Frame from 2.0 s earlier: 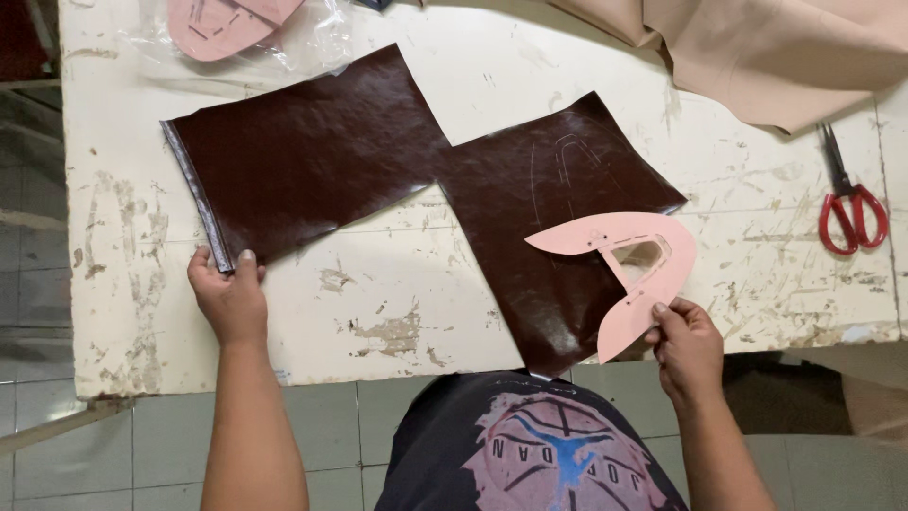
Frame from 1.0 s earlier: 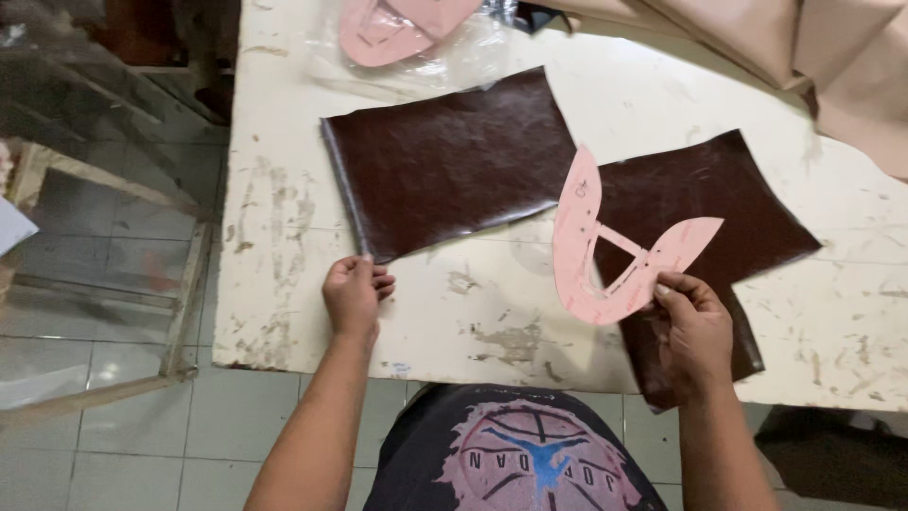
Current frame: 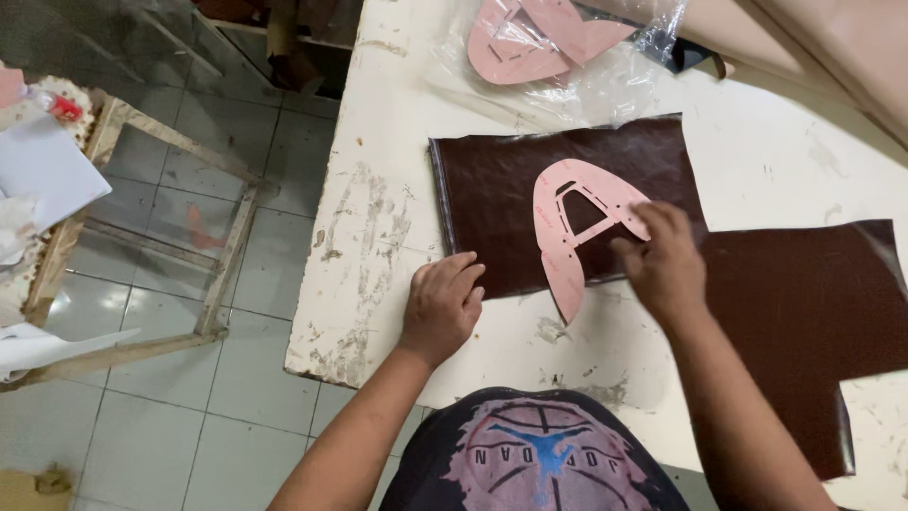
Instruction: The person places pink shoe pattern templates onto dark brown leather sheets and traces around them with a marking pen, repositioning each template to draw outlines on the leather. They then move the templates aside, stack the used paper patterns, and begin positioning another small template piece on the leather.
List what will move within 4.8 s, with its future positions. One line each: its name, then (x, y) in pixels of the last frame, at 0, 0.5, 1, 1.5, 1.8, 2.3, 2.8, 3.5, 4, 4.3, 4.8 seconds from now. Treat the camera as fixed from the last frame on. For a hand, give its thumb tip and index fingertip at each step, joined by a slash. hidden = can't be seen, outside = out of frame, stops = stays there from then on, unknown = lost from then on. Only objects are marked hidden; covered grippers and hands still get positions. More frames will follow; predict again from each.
pink shoe pattern template marked 40: (585, 227) (537, 210) (529, 209) stops
left hand: (478, 290)/(477, 268) (474, 290)/(471, 253) (451, 275)/(467, 256) (463, 278)/(464, 257) (463, 279)/(463, 259) (448, 276)/(464, 257) (461, 275)/(463, 255) stops
right hand: (612, 248)/(635, 210) (586, 251)/(613, 235) (607, 251)/(601, 222) (611, 255)/(601, 241) (603, 262)/(600, 242) (602, 260)/(601, 239) stops

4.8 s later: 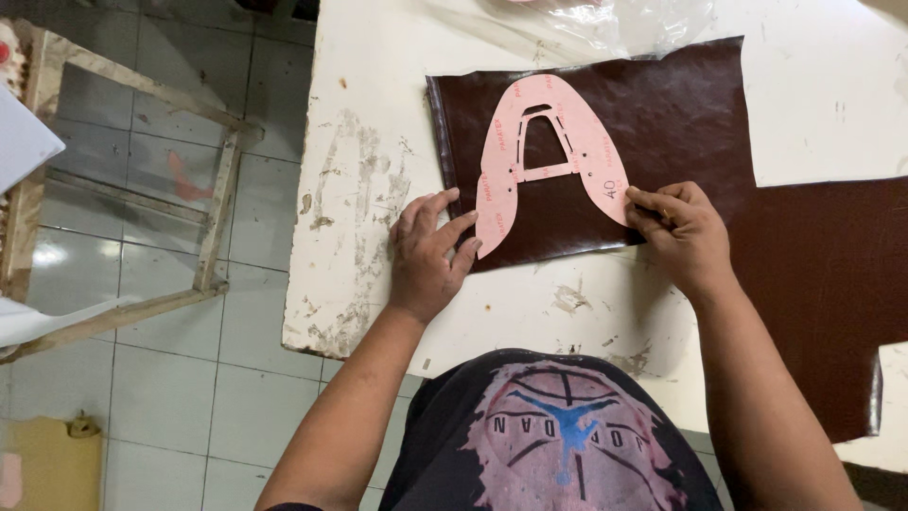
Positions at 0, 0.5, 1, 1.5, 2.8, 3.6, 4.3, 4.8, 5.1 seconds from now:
thin gold marking pen: (657, 216) (655, 215) hidden hidden hidden (647, 222) (609, 210) (603, 203) (592, 179)
left hand: (478, 245)/(474, 219) (527, 220)/(533, 181) (603, 248)/(611, 177) (598, 213)/(610, 177) (597, 241)/(603, 173) (598, 249)/(601, 180) (596, 248)/(601, 178) (597, 253)/(547, 169) (597, 252)/(543, 169)
right hand: (627, 216)/(628, 192) (628, 214)/(629, 193) (635, 185)/(632, 171) (483, 241)/(486, 233) (520, 64)/(523, 64) (657, 228)/(660, 222) (620, 219)/(620, 209) (615, 209)/(617, 201) (603, 185)/(605, 180)

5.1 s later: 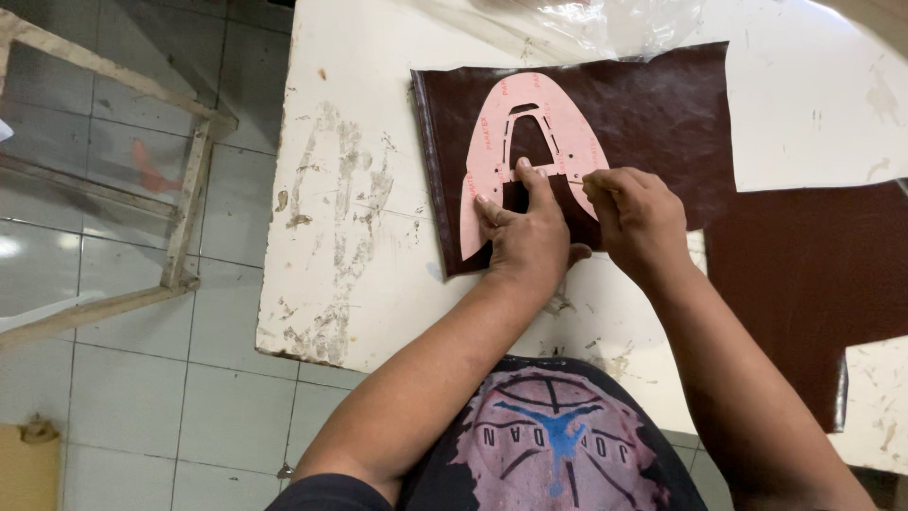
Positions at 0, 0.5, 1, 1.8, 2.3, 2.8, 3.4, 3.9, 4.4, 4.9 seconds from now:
thin gold marking pen: (579, 182) (574, 174) (569, 166) hidden hidden hidden hidden (520, 160) hidden hidden
left hand: (582, 255)/(529, 169) (581, 255)/(542, 172) (585, 256)/(536, 175) (580, 254)/(545, 179) (568, 251)/(558, 190) (556, 245)/(561, 200) (551, 244)/(558, 204) (593, 255)/(562, 182) (592, 256)/(546, 189) (594, 251)/(545, 181)
right hand: (590, 188)/(592, 183) (577, 182)/(579, 176) (578, 170)/(584, 164) (546, 108)/(546, 103) (529, 168)/(526, 164) (527, 180)/(530, 178) (526, 188)/(525, 185) (532, 160)/(529, 160) (526, 170)/(526, 162) (531, 118)/(535, 113)

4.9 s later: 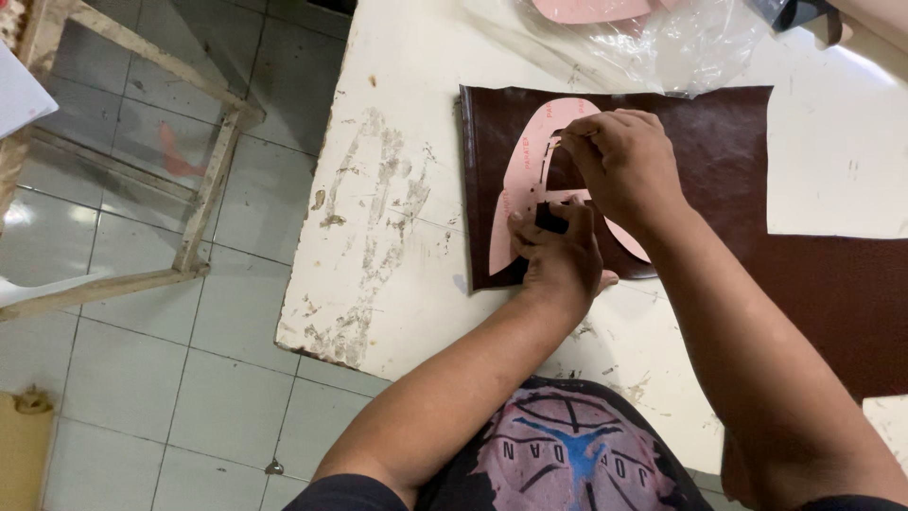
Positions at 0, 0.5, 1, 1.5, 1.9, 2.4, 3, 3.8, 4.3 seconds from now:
thin gold marking pen: hidden hidden hidden (594, 139) (597, 154) (607, 178) (593, 193) (576, 211) (540, 238)
left hand: (614, 277)/(571, 203) (613, 279)/(567, 211) (612, 279)/(566, 206) (611, 277)/(561, 210) (612, 279)/(564, 201) (612, 277)/(561, 204) (536, 233)/(531, 198) (510, 241)/(522, 203) (512, 244)/(523, 202)
right hand: (567, 142)/(571, 137) (571, 126)/(577, 123) (579, 124)/(583, 130) (605, 130)/(609, 127) (612, 157)/(610, 152) (616, 181)/(618, 176) (611, 216)/(614, 187) (570, 214)/(562, 207) (547, 251)/(545, 243)

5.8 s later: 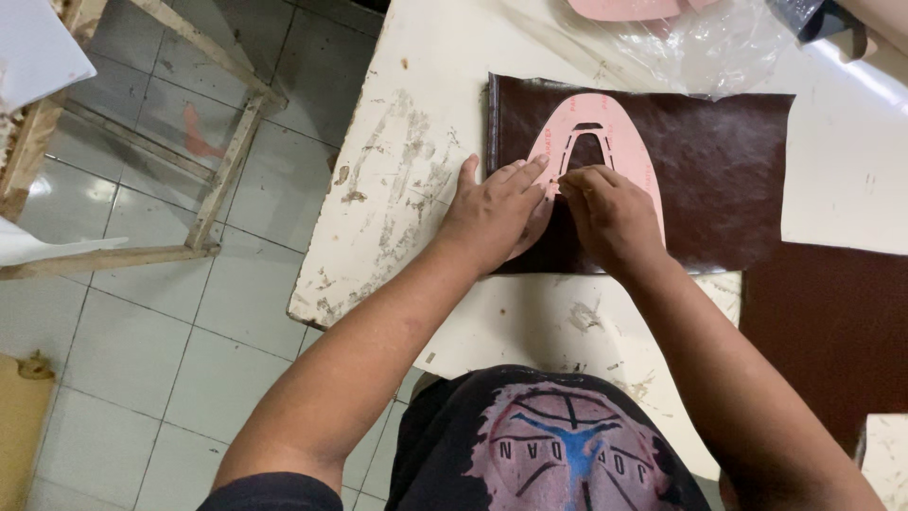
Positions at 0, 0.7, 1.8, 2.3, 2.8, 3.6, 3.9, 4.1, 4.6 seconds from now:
pink shoe pattern template marked 40: (586, 179) (588, 179) (598, 176) (600, 175) (590, 225) (634, 314) stops
thin gold marking pen: hidden (613, 177) (661, 200) (654, 203) hidden hidden hidden hidden hidden
left hand: (532, 216)/(537, 192) (540, 214)/(542, 190) (543, 217)/(568, 179) (542, 217)/(568, 178) (525, 263)/(550, 236) (491, 259)/(478, 232) (483, 256)/(472, 228) (484, 252)/(473, 227) (484, 245)/(474, 224)
right hand: (567, 186)/(569, 181) (617, 175)/(616, 170) (639, 203)/(655, 201) (630, 205)/(647, 203) (632, 275)/(623, 285) (665, 349)/(687, 347) (665, 350)/(687, 348) (665, 349)/(688, 346) (665, 343)/(685, 345)

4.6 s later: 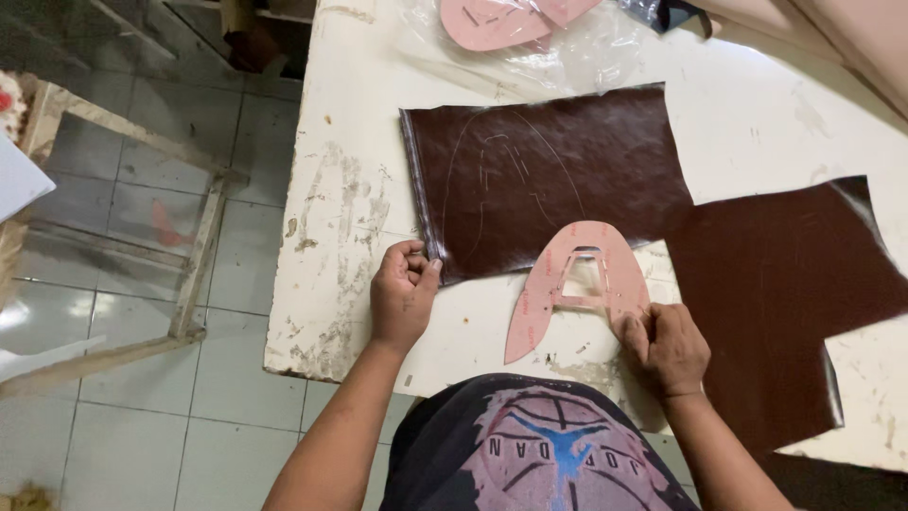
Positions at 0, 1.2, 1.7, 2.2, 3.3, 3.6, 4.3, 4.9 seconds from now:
pink shoe pattern template marked 40: (580, 295) outside outside outside outside outside outside outside
dark brown leather sheet: (680, 223) (666, 220) (659, 211) (659, 211) (664, 209) (665, 203) (674, 171) (674, 171)
thin gold marking pen: hidden hidden hidden (826, 370) hidden hidden hidden outside
left hand: (437, 262)/(424, 245) (463, 292)/(430, 265) (673, 364)/(675, 314) (561, 312)/(530, 280) (666, 304)/(664, 259) (677, 230)/(652, 181) (630, 320)/(613, 274) (547, 277)/(506, 258)
right hand: (630, 318)/(649, 315) (852, 398)/(858, 393) (865, 415)/(866, 414) (854, 329)/(814, 325) (809, 322)/(823, 300) (804, 303)/(824, 272) (889, 345)/(902, 329) outside

